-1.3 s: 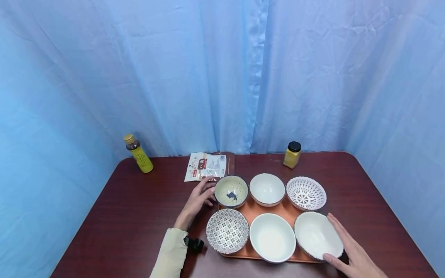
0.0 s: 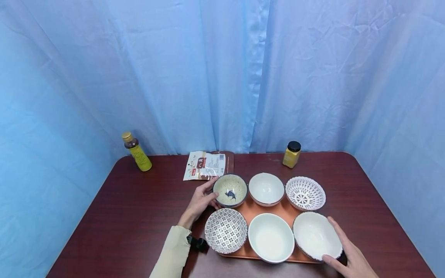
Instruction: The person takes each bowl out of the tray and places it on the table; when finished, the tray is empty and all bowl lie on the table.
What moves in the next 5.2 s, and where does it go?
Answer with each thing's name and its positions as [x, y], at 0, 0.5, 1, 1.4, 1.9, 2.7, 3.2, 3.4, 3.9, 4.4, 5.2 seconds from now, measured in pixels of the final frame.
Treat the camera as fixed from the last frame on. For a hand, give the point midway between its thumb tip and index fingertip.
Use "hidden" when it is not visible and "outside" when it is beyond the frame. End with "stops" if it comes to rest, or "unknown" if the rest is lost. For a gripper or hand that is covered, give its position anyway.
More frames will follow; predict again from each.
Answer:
cream bowl with blue fish design: [229, 191] [218, 186] [203, 185] [193, 187] stops
bowl with diamond lattice pattern: [226, 230] [226, 230] [226, 230] [226, 230] [226, 230] [226, 230] [226, 230] [226, 230] [226, 230] [226, 230] [189, 200]
left hand: [221, 184] [210, 180] [194, 180] [185, 182] [187, 183] [179, 176] [210, 206] [217, 212] [221, 217] [220, 217] [182, 193]

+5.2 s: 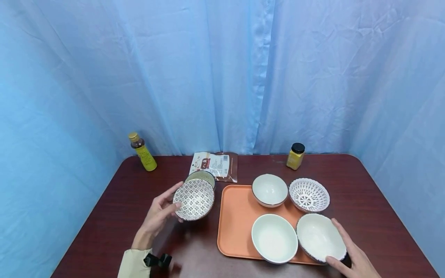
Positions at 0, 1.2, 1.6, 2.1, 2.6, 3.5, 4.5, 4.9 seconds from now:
bowl with diamond lattice pattern: [193, 199] [166, 187] stops
left hand: [186, 192] [159, 187] [160, 189] [159, 189] [151, 183] [220, 174] [263, 182] [261, 183]

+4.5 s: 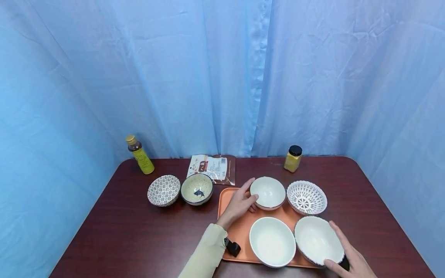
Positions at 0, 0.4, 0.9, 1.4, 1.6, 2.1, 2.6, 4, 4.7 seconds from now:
small white bowl with thin dark rim: [268, 193] [268, 193] [257, 188] [227, 178] [211, 174] [173, 171] [147, 175] [134, 189] [134, 189]
left hand: [260, 185] [259, 185] [248, 181] [217, 173] [202, 170] [164, 170] [139, 175] [127, 194] [116, 193]

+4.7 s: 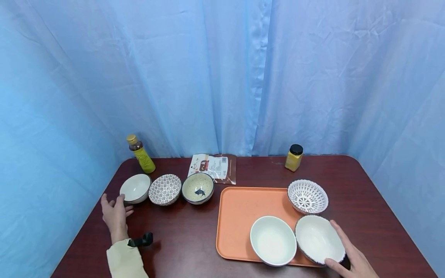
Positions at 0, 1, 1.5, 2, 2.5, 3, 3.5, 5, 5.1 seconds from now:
plain pale green-white bowl: [273, 240] [273, 240] [273, 240] [273, 240] [273, 240] [270, 238] [246, 219] [191, 224] [192, 224]
left hand: [117, 193] [185, 167] [236, 190] [263, 225] [265, 229] [261, 225] [236, 211] [184, 220] [184, 220]

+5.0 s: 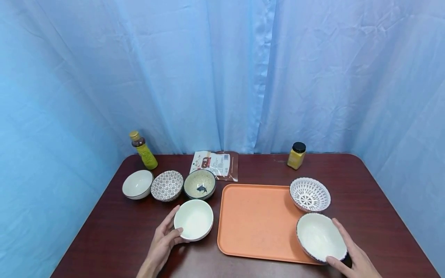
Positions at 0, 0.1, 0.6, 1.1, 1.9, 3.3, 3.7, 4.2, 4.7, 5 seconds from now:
white bowl with radial petal pattern: [310, 195] [310, 195] [310, 195] [310, 195] [310, 195] [310, 195] [310, 195] [310, 195] [301, 193] [289, 191]
left hand: [185, 216] [186, 216] [185, 215] [165, 202] [217, 185] [289, 187] [298, 187] [301, 187] [292, 185] [280, 183]

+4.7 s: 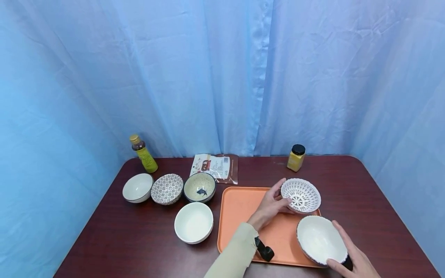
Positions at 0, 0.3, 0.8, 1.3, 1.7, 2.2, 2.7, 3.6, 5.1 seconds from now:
white bowl with radial petal pattern: [300, 195] [289, 193] [273, 193] [260, 188] [247, 186] [222, 191] [194, 195] [157, 207] [152, 224]
left hand: [291, 187] [280, 185] [264, 185] [250, 182] [236, 180] [212, 186] [184, 193] [149, 207] [144, 222]

